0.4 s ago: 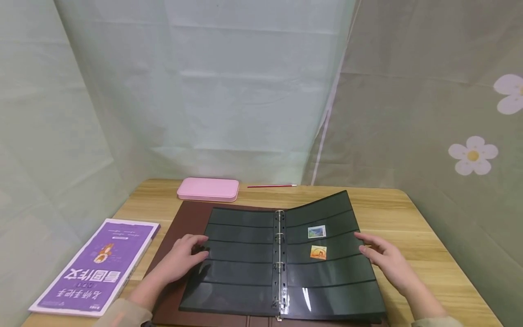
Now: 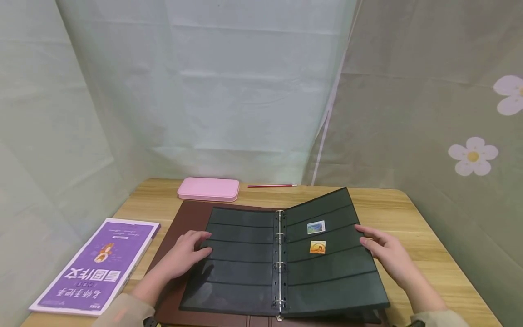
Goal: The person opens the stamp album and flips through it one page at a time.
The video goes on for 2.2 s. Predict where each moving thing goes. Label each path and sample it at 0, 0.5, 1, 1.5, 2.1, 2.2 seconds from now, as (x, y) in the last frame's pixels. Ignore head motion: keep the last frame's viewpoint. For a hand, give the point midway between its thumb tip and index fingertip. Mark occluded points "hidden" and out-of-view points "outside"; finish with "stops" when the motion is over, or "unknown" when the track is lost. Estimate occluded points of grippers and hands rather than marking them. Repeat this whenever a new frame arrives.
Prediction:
left hand: (202, 243) (205, 241) (212, 238) (231, 233) (245, 223) (246, 221)
right hand: (350, 232) (343, 221) (334, 213) (324, 207) (315, 202) (314, 201)

